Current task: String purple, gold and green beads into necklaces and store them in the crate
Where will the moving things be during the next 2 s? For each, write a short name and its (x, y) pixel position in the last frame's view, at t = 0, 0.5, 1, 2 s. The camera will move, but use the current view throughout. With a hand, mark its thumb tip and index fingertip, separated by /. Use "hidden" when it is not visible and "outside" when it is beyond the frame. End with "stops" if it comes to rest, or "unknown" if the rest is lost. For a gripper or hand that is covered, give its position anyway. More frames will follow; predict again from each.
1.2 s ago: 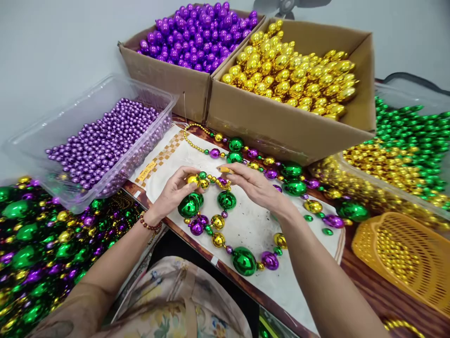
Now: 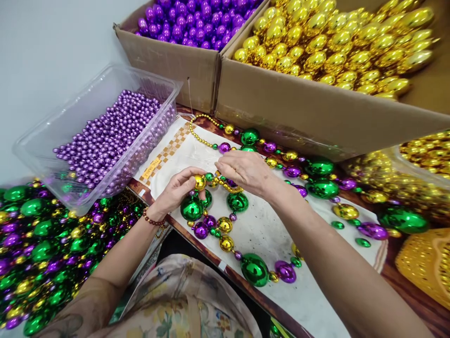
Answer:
left hand: (197, 179)/(208, 176) (200, 177)/(209, 178) (200, 175)/(208, 175) (207, 202)/(213, 184)
right hand: (214, 162)/(227, 175) (214, 167)/(228, 175) (224, 166)/(237, 171) (264, 187)/(260, 178)

